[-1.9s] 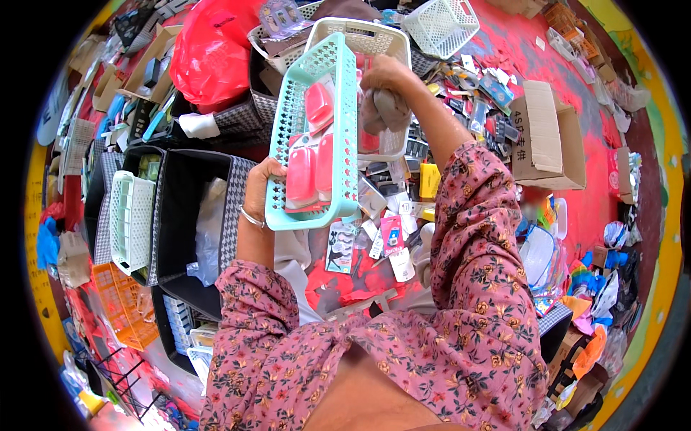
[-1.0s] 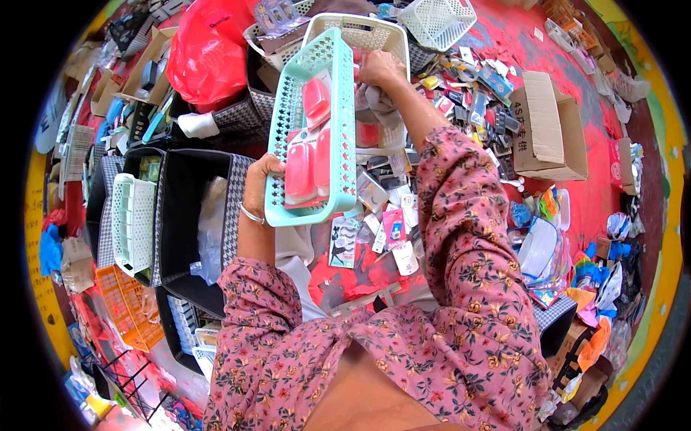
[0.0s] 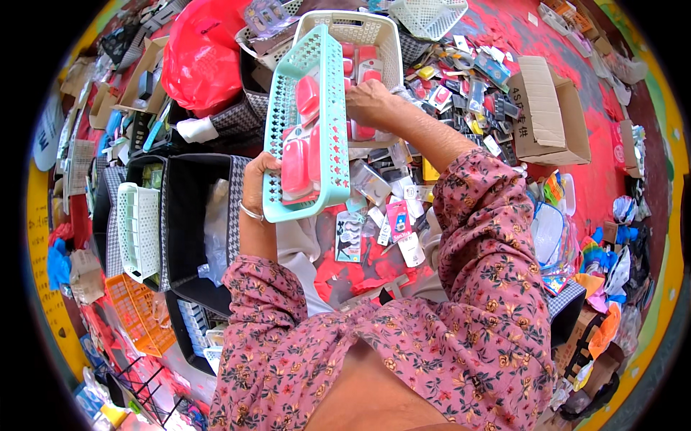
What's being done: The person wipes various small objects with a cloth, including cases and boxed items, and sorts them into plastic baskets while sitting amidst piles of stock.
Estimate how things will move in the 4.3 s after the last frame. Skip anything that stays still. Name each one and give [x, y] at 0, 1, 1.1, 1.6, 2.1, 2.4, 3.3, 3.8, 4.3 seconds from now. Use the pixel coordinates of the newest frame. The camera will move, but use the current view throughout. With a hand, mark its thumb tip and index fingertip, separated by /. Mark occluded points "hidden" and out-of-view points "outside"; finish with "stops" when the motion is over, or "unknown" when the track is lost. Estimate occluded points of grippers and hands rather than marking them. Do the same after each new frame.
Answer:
grey wiping cloth: [394, 73] [380, 79] [393, 66] [380, 71] [380, 129] [378, 128] [365, 114] [359, 102] [387, 134]
red case in blister pack: [362, 128] hidden hidden [345, 129] [348, 130] [346, 130] [341, 129] [341, 129] [346, 126]
red case in blister pack: [370, 78] [370, 78] [370, 78] [370, 78] [348, 108] stops
right hand: [354, 109]/[359, 109] [361, 53]/[362, 49] [368, 38]/[370, 36] [377, 48]/[380, 46] [362, 119]/[364, 108] [359, 112]/[362, 104] [349, 92]/[341, 73] [340, 76]/[341, 68] [363, 124]/[353, 111]

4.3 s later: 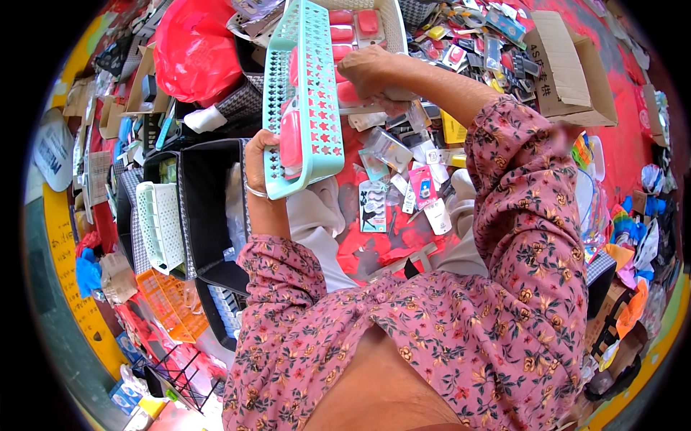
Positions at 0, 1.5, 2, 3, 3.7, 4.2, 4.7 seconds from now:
mint green plastic basket: [302, 99] [326, 95] [314, 92] [300, 94] [320, 101] [329, 92] [322, 102]
grey wiping cloth: [394, 97] [391, 67] [352, 16] [379, 82] [355, 83] [357, 101] [337, 25]
red case in blister pack: [294, 67] [294, 67] [327, 60] [363, 56] hidden hidden hidden
red case in blister pack: [289, 140] [289, 140] [289, 140] [289, 140] [289, 140] [317, 136] [236, 50]
left hand: [272, 142]/[292, 118] [300, 129]/[301, 115] [288, 130]/[298, 116] [273, 140]/[291, 118] [293, 129]/[299, 112] [301, 122]/[310, 99] [282, 105]/[300, 102]
right hand: [368, 89]/[355, 78] [307, 54]/[331, 36] [276, 4]/[300, 2] [362, 54]/[368, 48] [295, 95]/[289, 64] [321, 132]/[318, 101] [276, 14]/[278, 18]

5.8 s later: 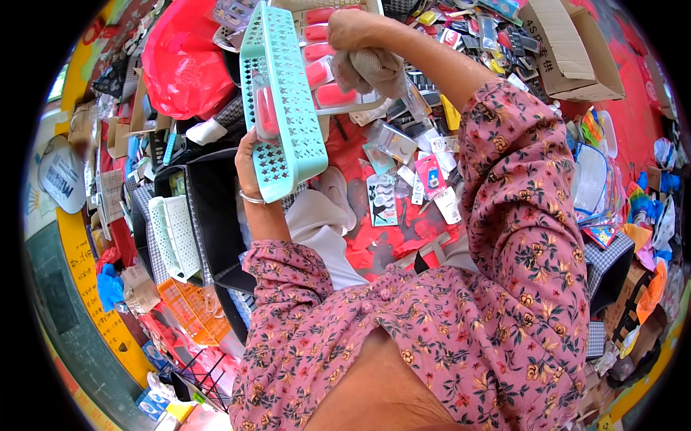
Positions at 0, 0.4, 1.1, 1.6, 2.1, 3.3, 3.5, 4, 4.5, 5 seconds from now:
mint green plastic basket: [281, 105] [282, 106] [279, 103] [269, 105] [278, 105] [274, 108] [278, 103] [287, 108] [289, 105] [295, 110]
grey wiping cloth: [368, 71] [372, 100] [361, 81] [348, 72] [392, 101] [349, 72] [369, 77] [382, 61] [370, 89] [327, 27]
red case in blister pack: [266, 111] [266, 111] [266, 111] [266, 111] [266, 111] [266, 111] [266, 111] [266, 111] [266, 111] [276, 125]
red case in blister pack: [336, 95] [336, 95] [336, 95] [336, 95] [330, 98] [313, 99] stops
left hand: [252, 132]/[267, 121] [252, 134]/[267, 122] [251, 137]/[266, 125] [247, 141]/[259, 130] [250, 138]/[263, 129] [250, 140]/[261, 127] [255, 136]/[267, 126] [267, 135]/[276, 126] [273, 133]/[283, 117] [277, 132]/[283, 115]
right hand: [340, 47]/[339, 43] [337, 88]/[328, 82] [335, 76]/[329, 61] [317, 52]/[306, 51] [360, 97]/[355, 91] [307, 44]/[305, 40] [336, 67]/[332, 56] [321, 41]/[334, 29] [331, 85]/[327, 71] [270, 91]/[272, 86]

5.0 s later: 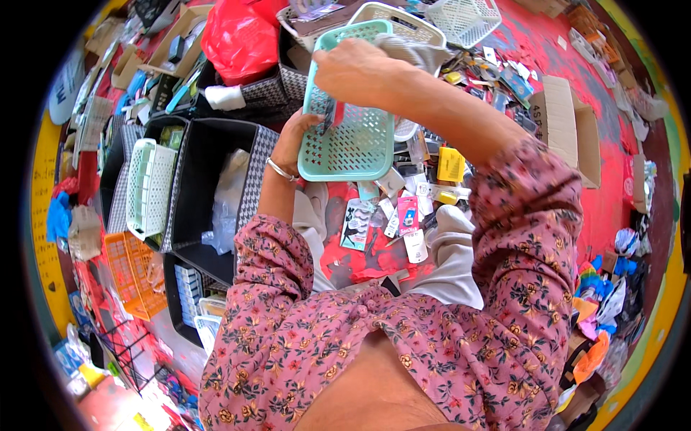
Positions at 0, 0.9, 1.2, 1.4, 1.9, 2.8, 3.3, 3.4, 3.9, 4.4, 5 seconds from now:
mint green plastic basket: [348, 108] [336, 94] [344, 94] [342, 96] [368, 100] [383, 198] [391, 238] stops
cream perforated basket: [399, 43] [399, 43] [399, 43] [399, 43] [399, 43] [388, 74] [376, 75] [381, 74] [383, 67] [392, 106] [396, 140]
grey wiping cloth: [416, 54] [409, 84] [411, 97] [401, 96] [440, 151] [409, 245] [421, 160] [427, 154] [392, 134] [412, 181] [429, 222]
red case in blister pack: [336, 112] hidden hidden hidden hidden [399, 93] stops
left hand: [320, 119]/[329, 108] [300, 113]/[317, 109] [306, 113]/[321, 109] [304, 115]/[320, 109] [330, 114]/[337, 108] [326, 101]/[325, 95] [320, 108]/[319, 99] [327, 106]/[327, 98] [333, 105]/[318, 92] [344, 131]/[350, 132] [368, 184]/[368, 175]
right hand: [339, 80]/[341, 76] [410, 54]/[406, 50] [401, 61]/[398, 58] [390, 61]/[388, 56] [388, 95]/[407, 97] [398, 212]/[405, 210] [441, 109]/[434, 127] [421, 96]/[431, 114] [410, 110]/[407, 108] [418, 144]/[418, 148] [434, 177]/[434, 181]

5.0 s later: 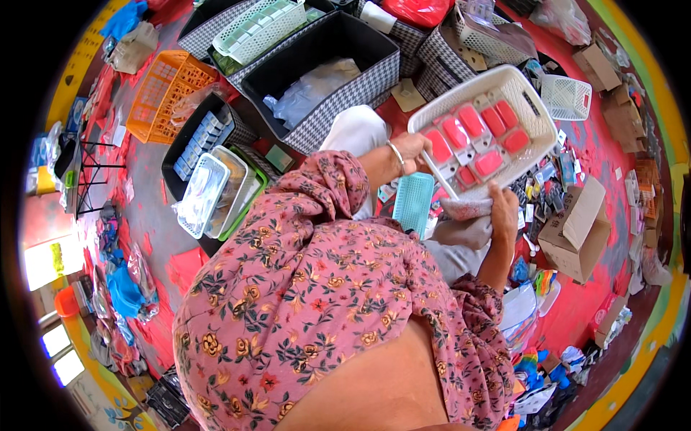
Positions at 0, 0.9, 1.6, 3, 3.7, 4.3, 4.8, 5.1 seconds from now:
cream perforated basket: [483, 131] [419, 116] [380, 117] [391, 108] stops
grey wiping cloth: [464, 221] [546, 278] [527, 266] hidden [485, 266] [465, 182] [405, 180] [379, 181]
pink carded package with blue item: [456, 203] [456, 203] [456, 203] [421, 216] [495, 244] [489, 258] [483, 270] [480, 276]
left hand: [432, 151]/[434, 144] [371, 141]/[374, 139] [341, 150]/[345, 145] [376, 164]/[370, 164] [384, 186]/[383, 187] [453, 187]/[444, 174] [414, 191]/[410, 186] [388, 189]/[385, 182]
right hand: [496, 185]/[489, 189] [570, 289]/[566, 267] [556, 265]/[553, 260] [431, 206]/[431, 202] [499, 259]/[497, 260] [484, 171]/[473, 170] [486, 185]/[496, 191] [495, 205]/[504, 199]

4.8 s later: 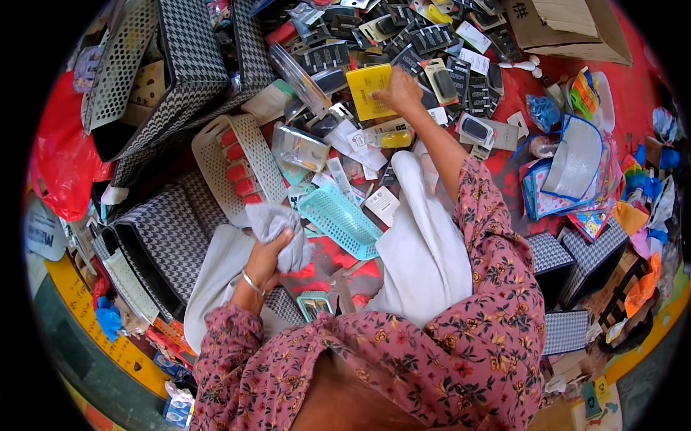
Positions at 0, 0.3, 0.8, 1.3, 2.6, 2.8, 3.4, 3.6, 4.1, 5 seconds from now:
grey wiping cloth: [279, 232] [276, 245] [275, 241] [276, 240] [279, 241] [281, 242] [279, 238] [278, 241] [278, 244] [265, 221]
yellow plastic case: [371, 92] [370, 101] [380, 94] [382, 84] [373, 113] [364, 101] [368, 119] [369, 123] [369, 124] [350, 158]
left hand: [291, 231]/[294, 219] [286, 243]/[285, 233] [286, 239]/[285, 229] [288, 238]/[287, 229] [289, 240]/[287, 228] [289, 240]/[286, 227] [288, 239]/[287, 228] [288, 238]/[288, 229] [288, 241]/[287, 231] [274, 222]/[274, 212]
right hand: [376, 93]/[394, 79] [392, 109]/[392, 93] [404, 113]/[392, 99] [422, 115]/[409, 101] [384, 119]/[396, 109] [373, 115]/[375, 111] [382, 139]/[378, 116] [384, 127]/[392, 100] [379, 127]/[386, 107] [343, 119]/[346, 107]

